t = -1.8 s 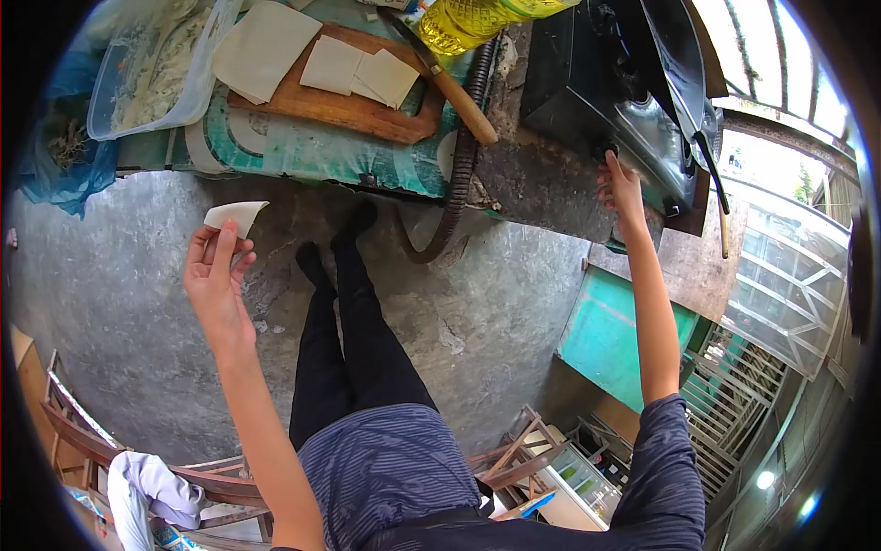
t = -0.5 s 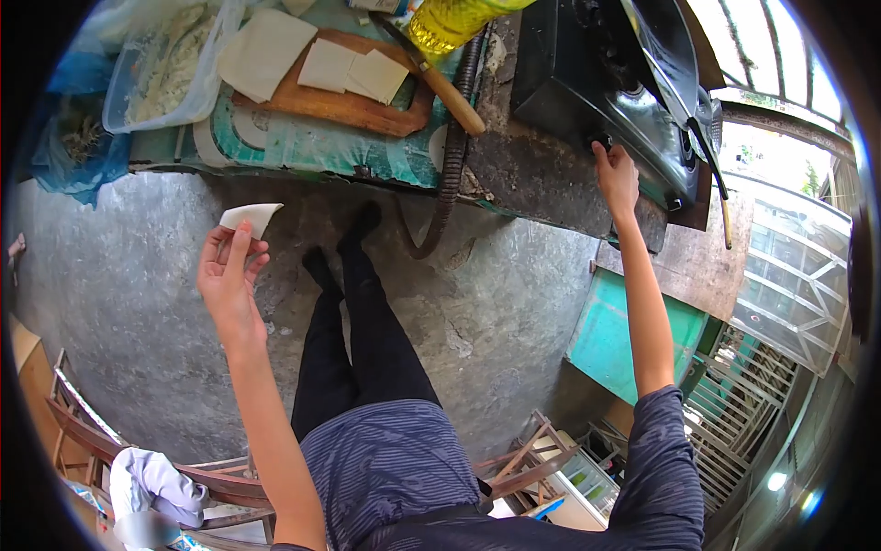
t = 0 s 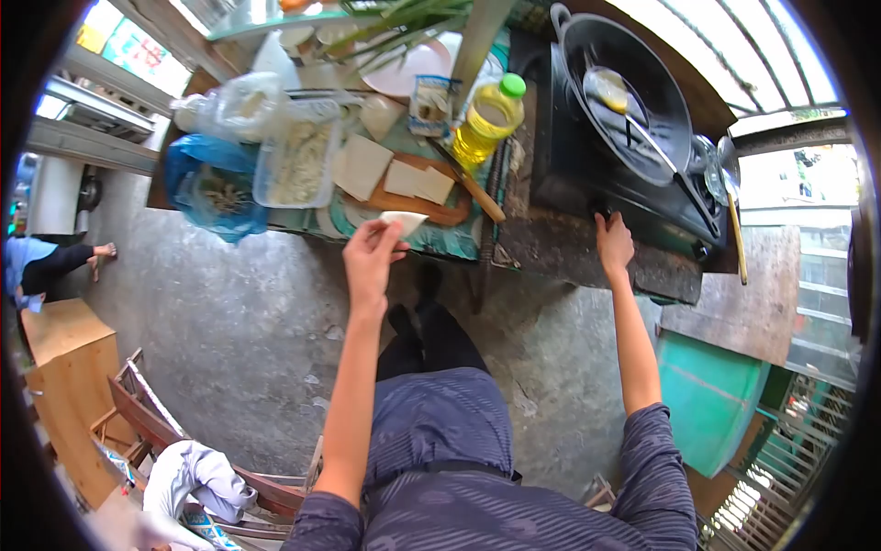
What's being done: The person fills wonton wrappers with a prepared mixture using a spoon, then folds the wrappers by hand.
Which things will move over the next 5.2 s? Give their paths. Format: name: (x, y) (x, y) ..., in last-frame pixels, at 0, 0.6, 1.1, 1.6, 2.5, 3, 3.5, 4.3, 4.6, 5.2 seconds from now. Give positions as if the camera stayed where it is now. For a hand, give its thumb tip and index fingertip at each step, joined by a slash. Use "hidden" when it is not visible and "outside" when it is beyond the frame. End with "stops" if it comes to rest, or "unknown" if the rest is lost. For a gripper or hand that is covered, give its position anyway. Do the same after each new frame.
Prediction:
square wonton wrapper: (403, 222) (423, 188) (409, 179) (337, 167) (246, 199) (255, 197) (256, 197) (250, 194) (252, 183) (257, 187)
metal filling spoon: hidden (336, 106) (336, 106) (336, 106) (302, 124) (287, 146) (311, 182) (280, 176) stops
left hand: (396, 224)/(393, 224) (438, 198)/(427, 197) (400, 176)/(399, 177) (323, 158)/(338, 159) (240, 193)/(251, 198) (250, 193)/(259, 195) (251, 194)/(260, 196) (243, 195)/(255, 190) (249, 190)/(262, 183) (249, 189)/(263, 182)
right hand: (600, 214)/(611, 223) (500, 231)/(496, 234) (409, 178)/(412, 181) (346, 154)/(355, 153) (305, 121)/(315, 121) (289, 157)/(295, 157) (310, 180)/(312, 180) (279, 171)/(284, 152) (253, 179)/(264, 173) (280, 150)/(288, 156)

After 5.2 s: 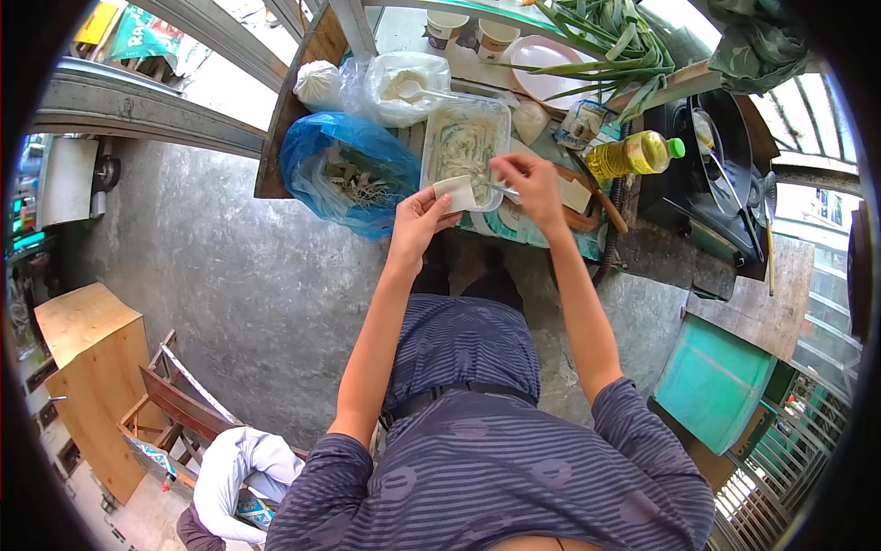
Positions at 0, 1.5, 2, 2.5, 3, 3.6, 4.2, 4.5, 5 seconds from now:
square wonton wrapper: (454, 193) (522, 197) (525, 217) (523, 217) (523, 222) (513, 217) (452, 221) (439, 209) (471, 213)
left hand: (451, 195)/(456, 186) (499, 198)/(513, 185) (505, 202)/(524, 188) (496, 207)/(518, 206) (495, 217)/(517, 212) (483, 211)/(506, 200) (433, 212)/(449, 200) (422, 202)/(437, 190) (458, 203)/(467, 192)
right hand: (497, 162)/(495, 166) (537, 198)/(529, 191) (534, 217)/(535, 202) (530, 244)/(538, 222) (540, 248)/(542, 215) (533, 246)/(526, 225) (569, 208)/(566, 197) (684, 240)/(685, 244) (683, 231)/(689, 236)

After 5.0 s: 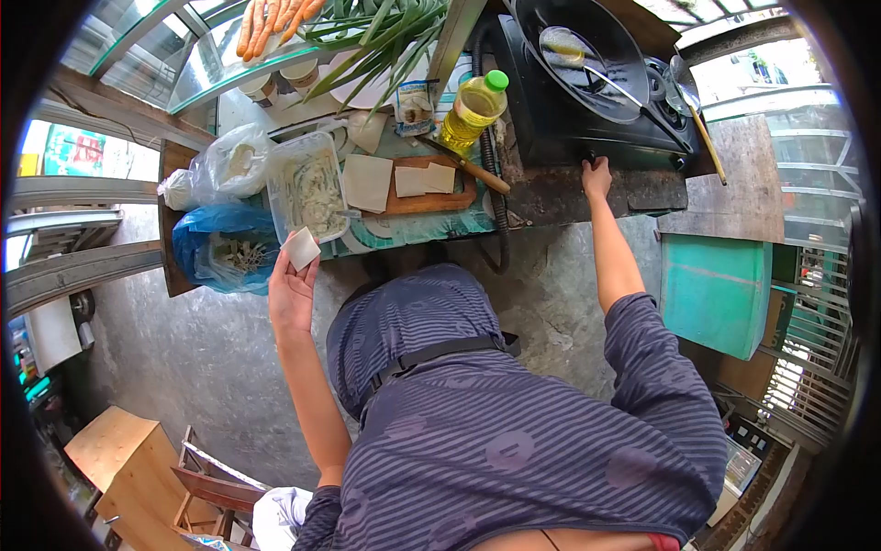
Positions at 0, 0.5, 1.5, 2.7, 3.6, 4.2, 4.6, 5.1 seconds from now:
square wonton wrapper: (301, 249) (313, 245) (295, 261) (261, 259) (268, 233) (264, 248) (274, 243) (290, 235)
metal filling spoon: (341, 214) (341, 214) (341, 214) (324, 207) (335, 179) (343, 206) stops
black stove knob: (591, 158) (582, 160) (561, 154) (561, 154) (561, 154) (561, 154) (590, 157) (590, 155)
left hand: (282, 249)/(294, 233) (296, 249)/(307, 231) (278, 268)/(288, 250) (240, 266)/(256, 249) (245, 238)/(263, 223) (240, 253)/(255, 238) (249, 249)/(264, 235) (264, 243)/(280, 228)
right hand: (585, 160)/(596, 162) (584, 162)/(595, 158) (526, 153)/(528, 147) (325, 192)/(320, 203) (355, 158)/(342, 169) (577, 171)/(586, 170) (585, 161)/(598, 160) (587, 163)/(597, 159)

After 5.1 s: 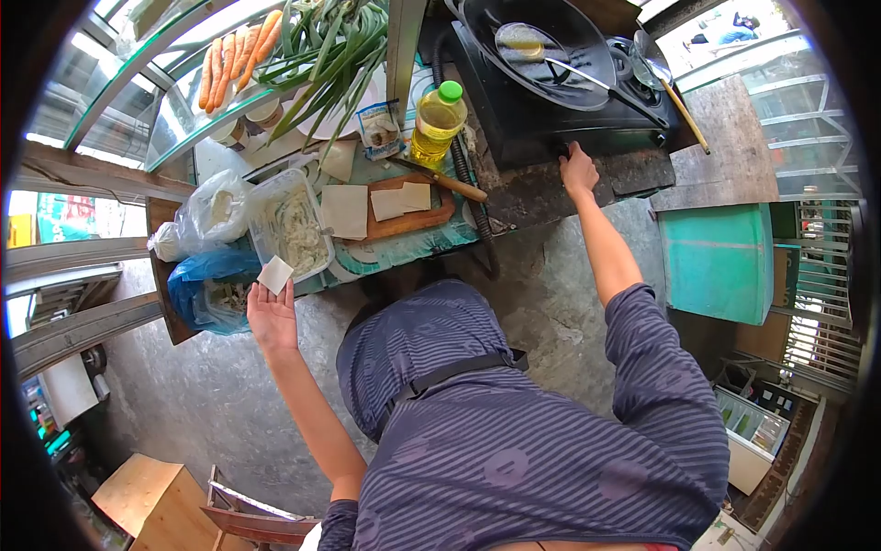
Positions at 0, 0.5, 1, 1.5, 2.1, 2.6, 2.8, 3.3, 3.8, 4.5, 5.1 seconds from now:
square wonton wrapper: (275, 274) (273, 279) (264, 290) (260, 289) (250, 292) (262, 286) (264, 282) (267, 276) (268, 272) (271, 270) (274, 266)
metal filling spoon: (322, 231) (322, 231) (322, 231) (322, 231) (318, 253) (318, 235) (318, 228) (323, 236) (314, 245) (323, 251) (310, 244)
left hand: (252, 285)/(266, 268) (251, 289)/(264, 272) (242, 300)/(255, 283) (237, 298)/(252, 280) (229, 301)/(242, 282) (238, 295)/(254, 279) (241, 290)/(256, 274) (244, 283)/(260, 268) (244, 278)/(260, 265) (246, 277)/(263, 264) (249, 270)/(268, 259)
right hand: (562, 156)/(572, 151) (562, 158)/(573, 154) (550, 161)/(558, 157) (370, 222)/(378, 213) (314, 270)/(317, 252) (320, 235)/(315, 233) (327, 222)/(319, 226) (343, 222)/(330, 232) (337, 262)/(325, 247) (347, 271)/(333, 258) (324, 251)/(326, 254)

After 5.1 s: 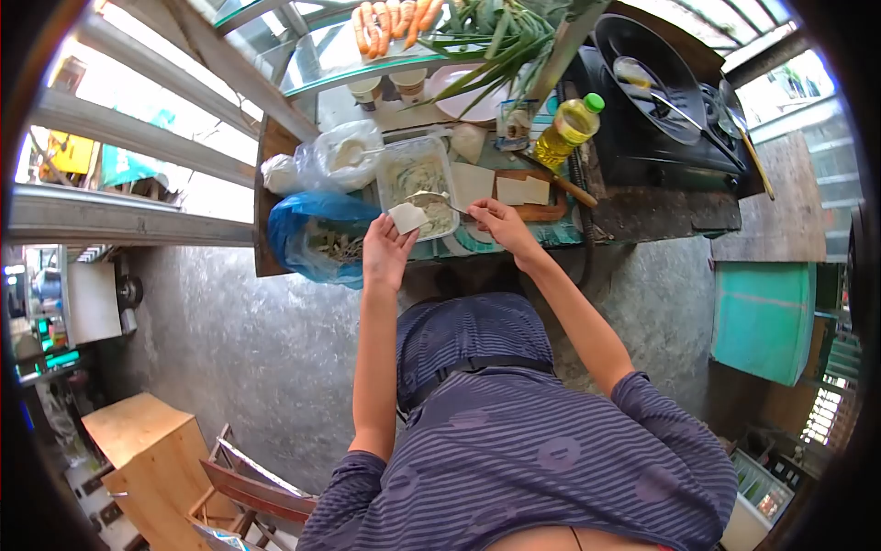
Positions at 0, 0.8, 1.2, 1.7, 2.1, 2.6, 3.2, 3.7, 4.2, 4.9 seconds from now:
square wonton wrapper: (407, 216) (419, 219) (418, 217) (421, 223) (420, 228) (417, 210) (409, 198) (394, 195) (423, 196) (432, 190)
metal filling spoon: (447, 205) (457, 215) (455, 215) (461, 213) (466, 210) (466, 188) (462, 181) (453, 202) hidden hidden
left hand: (382, 214)/(401, 210) (387, 211)/(413, 211) (386, 209)/(412, 208) (386, 211)/(414, 215) (390, 207)/(422, 218) (375, 192)/(408, 199) (371, 182)/(401, 188) (363, 187)/(386, 191) (389, 187)/(415, 190) (409, 207)/(425, 182)
right hand: (472, 210)/(468, 215) (473, 216)/(473, 214) (474, 216)/(473, 213) (477, 209)/(477, 204) (482, 203)/(482, 200) (484, 188)/(485, 186) (479, 180)/(480, 177) (462, 200)/(464, 198) (452, 190)/(436, 187) (449, 198)/(440, 176)

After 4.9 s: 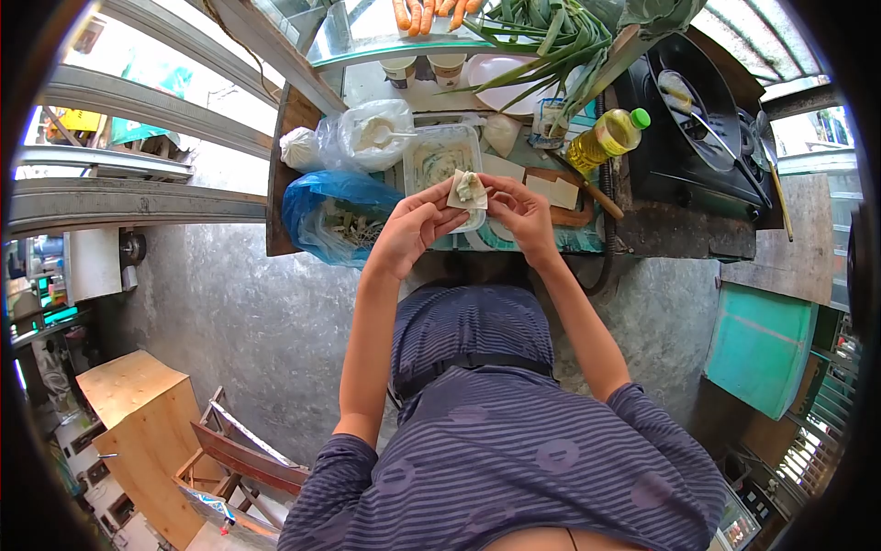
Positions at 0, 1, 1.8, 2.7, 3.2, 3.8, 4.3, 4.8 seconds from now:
square wonton wrapper: (468, 191) (464, 188) (461, 188) (472, 208) (477, 214) (478, 222) (452, 228) (368, 249)
left hand: (443, 208)/(460, 180) (451, 210)/(452, 174) (451, 203)/(452, 172) (462, 220)/(458, 188) (464, 225)/(459, 196) (466, 228)/(462, 208) (439, 230)/(447, 220) (357, 251)/(359, 238)
right hand: (485, 202)/(478, 178) (477, 211)/(477, 170) (472, 204)/(480, 160) (486, 219)/(506, 148) (494, 223)/(525, 144) (493, 229)/(531, 149) (522, 157)/(521, 145) (519, 115)/(524, 113)

